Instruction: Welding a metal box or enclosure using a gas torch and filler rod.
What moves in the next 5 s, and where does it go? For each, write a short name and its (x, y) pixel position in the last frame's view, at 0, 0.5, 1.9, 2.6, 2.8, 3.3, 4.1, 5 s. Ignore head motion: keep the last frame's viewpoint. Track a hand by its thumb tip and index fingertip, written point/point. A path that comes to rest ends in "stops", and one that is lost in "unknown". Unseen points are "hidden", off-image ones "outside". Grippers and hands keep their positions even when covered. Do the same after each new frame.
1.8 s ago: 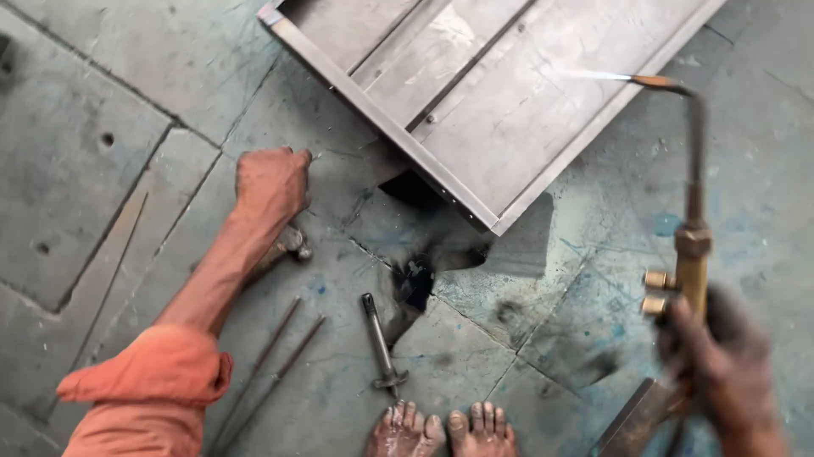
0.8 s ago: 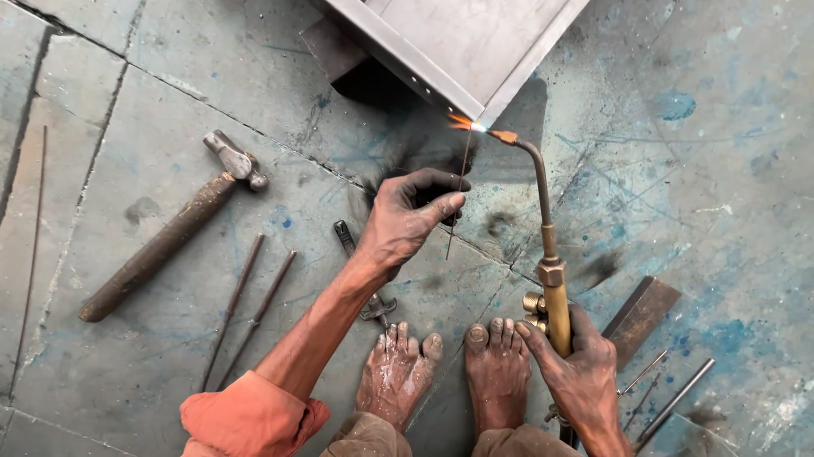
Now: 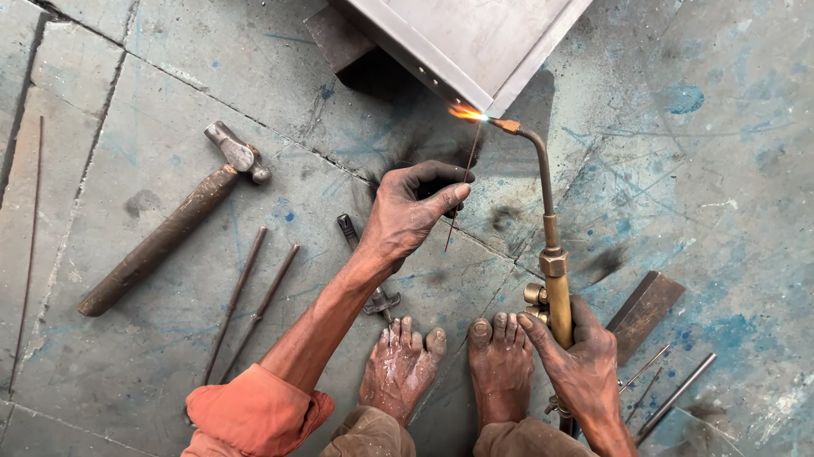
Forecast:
left hand: (466, 191)/(468, 180) (468, 194)/(471, 183) (468, 192)/(470, 182) (471, 198)/(472, 188) (467, 194)/(470, 183) (466, 193)/(469, 183) (465, 209)/(473, 197) (466, 205)/(468, 194)

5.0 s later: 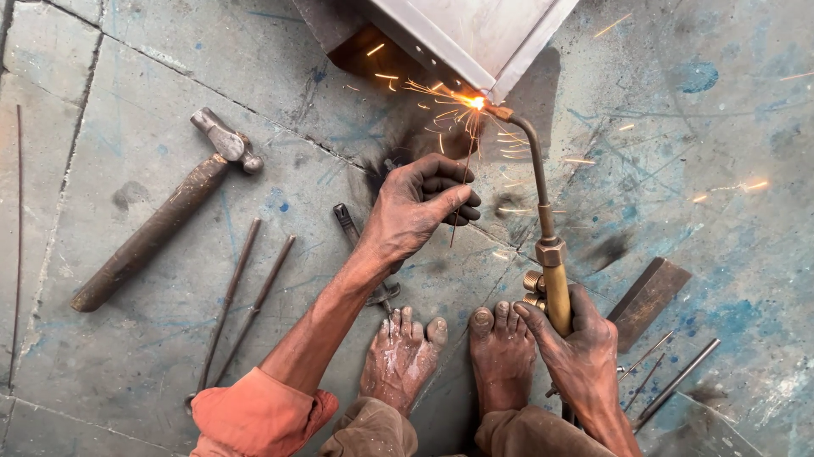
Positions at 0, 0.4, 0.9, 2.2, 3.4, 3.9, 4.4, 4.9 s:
brass gas welding torch: (551, 251) (551, 252) (547, 251) (545, 254) (544, 257) (546, 254) outside (733, 144)
thin filler rod: (464, 179) (465, 180) (463, 180) (463, 182) (461, 184) (459, 187) (408, 157) (518, 143)
left hand: (467, 190)/(469, 177) (465, 189)/(468, 177) (464, 186)/(468, 177) (467, 185)/(469, 175) (467, 183)/(468, 174) (458, 188)/(462, 178) (429, 163)/(441, 130) (507, 191)/(504, 179)
right hand: (518, 309)/(543, 289) (520, 310)/(545, 295) (519, 309)/(543, 293) (518, 311)/(542, 290) (517, 313)/(542, 302) (521, 310)/(548, 293) (476, 323)/(499, 313) (730, 185)/(729, 169)

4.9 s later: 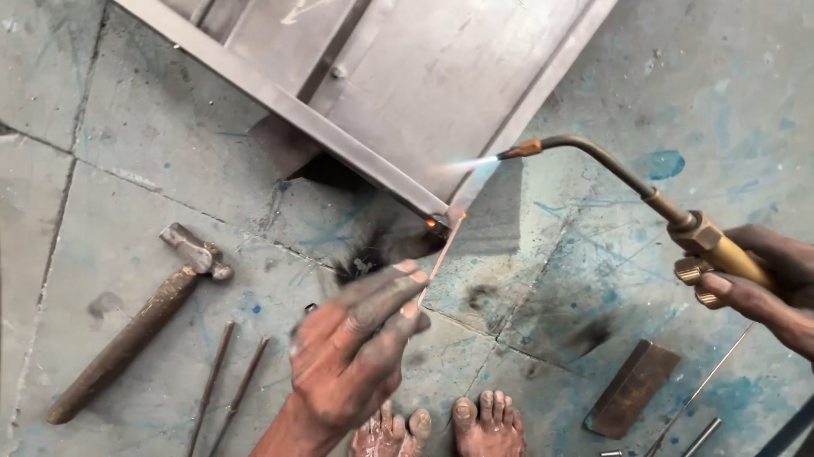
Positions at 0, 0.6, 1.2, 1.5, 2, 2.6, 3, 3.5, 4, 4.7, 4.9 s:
brass gas welding torch: (697, 234) (637, 252) (628, 249) (625, 248) (620, 254) (631, 254) (640, 256) (635, 245) stops
thin filler rod: (432, 273) (444, 262) (444, 261) (440, 262) (435, 262) (433, 258) stops
left hand: (424, 321)/(415, 314) (435, 299)/(440, 292) (435, 299)/(438, 291) (433, 297)/(436, 290) (430, 294)/(433, 287) (419, 296)/(430, 283) (419, 295)/(426, 284) (420, 298)/(423, 284) (414, 299)/(424, 287) (423, 292)/(424, 285) (425, 293)/(425, 283)
right hand: (697, 278)/(698, 257) (646, 302)/(651, 285) (643, 300)/(645, 280) (642, 302)/(648, 284) (635, 304)/(637, 284) (640, 307)/(644, 282) (658, 302)/(652, 280) (644, 292)/(652, 277) (639, 293)/(648, 276) (643, 294)/(645, 278) (638, 310)/(649, 285)

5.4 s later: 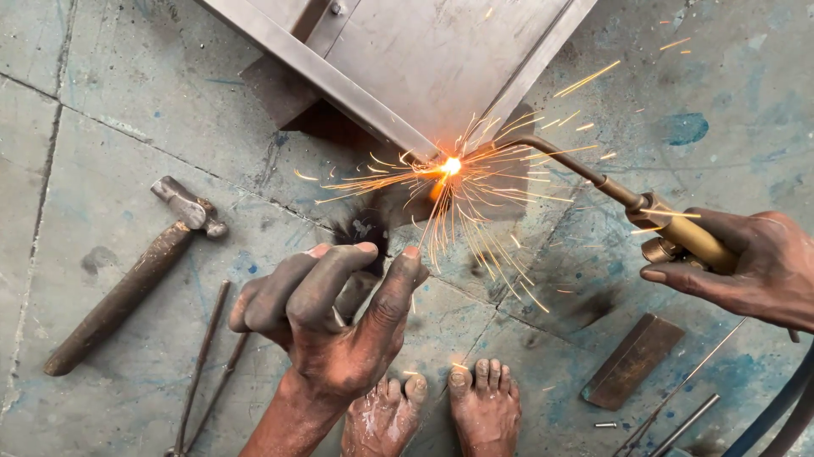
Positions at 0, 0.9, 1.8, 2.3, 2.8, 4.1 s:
left hand: (417, 272)/(420, 265) (423, 269)/(424, 262) (427, 275)/(427, 259) (425, 275)/(425, 256) (419, 268)/(422, 251) (415, 263)/(422, 248)
right hand: (649, 282)/(660, 243) (641, 285)/(647, 238) (645, 289)/(656, 249) (644, 286)/(651, 238) (641, 284)/(650, 240) (634, 288)/(639, 237)

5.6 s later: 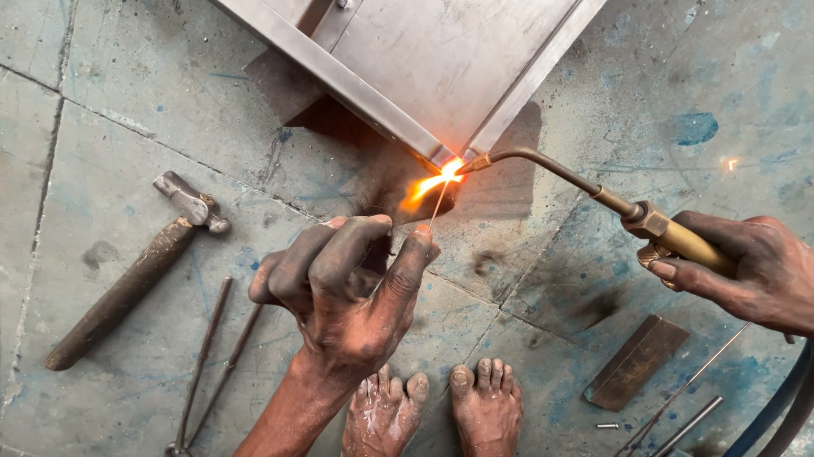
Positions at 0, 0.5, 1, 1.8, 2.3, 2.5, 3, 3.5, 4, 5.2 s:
brass gas welding torch: (645, 220) (648, 219) (668, 203) (668, 215) (657, 210) (654, 211) (660, 211) (668, 211) (663, 193) (741, 304)
thin filler rod: (434, 213) (434, 211) (425, 211) (449, 193) (446, 189) (445, 188) (381, 169) (315, 154) (289, 225) outside
left hand: (421, 250)/(432, 240) (429, 249)/(430, 245) (427, 245)/(420, 241) (434, 225)/(445, 207) (428, 224)/(440, 207) (433, 221)/(440, 206) (379, 224)/(359, 198) (334, 209)/(320, 179) (296, 283)/(279, 259) outside
right hand: (653, 275)/(658, 246) (659, 275)/(659, 250) (673, 261)/(677, 238) (667, 267)/(680, 253) (658, 263)/(671, 250) (657, 263)/(669, 250) (660, 263)/(676, 250) (670, 265)/(685, 252) (669, 263)/(649, 213) (715, 397)/(768, 338)

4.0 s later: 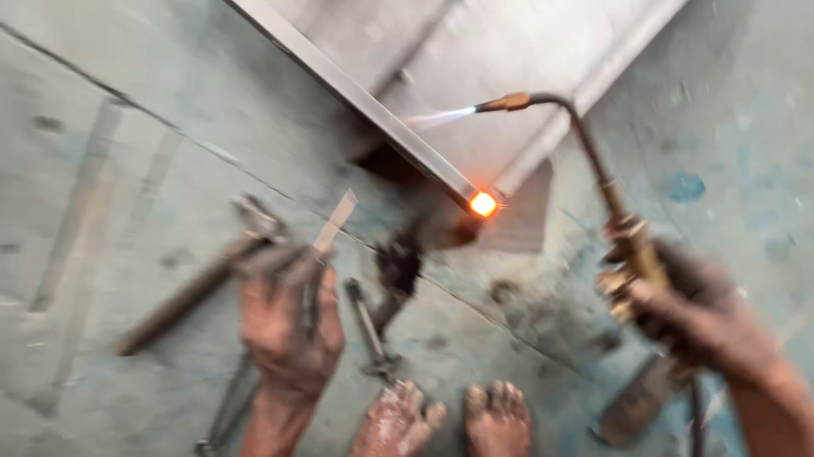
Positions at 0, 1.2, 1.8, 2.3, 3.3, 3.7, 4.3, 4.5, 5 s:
brass gas welding torch: (627, 235) (698, 326) outside (608, 327) (708, 342) (684, 322) (647, 314) (640, 313) (641, 313)
thin filler rod: (331, 228) (203, 336) (297, 359) (294, 372) (191, 49) (400, 140) (434, 139) (439, 150) (454, 152)
left hand: (329, 276)/(320, 252) (173, 363)/(178, 343) (262, 392)/(277, 375) (227, 402)/(248, 386) (98, 90)/(92, 88) (336, 141)/(316, 133) (414, 153)/(407, 133) (423, 162)/(421, 143) (436, 163)/(430, 144)
right hand: (636, 291)/(619, 254) (692, 420)/(728, 360) outside (621, 400)/(641, 353) (687, 436)/(730, 396) (673, 426)/(714, 396) (644, 404)/(677, 385) (638, 402)/(668, 385) (634, 408)/(666, 391)

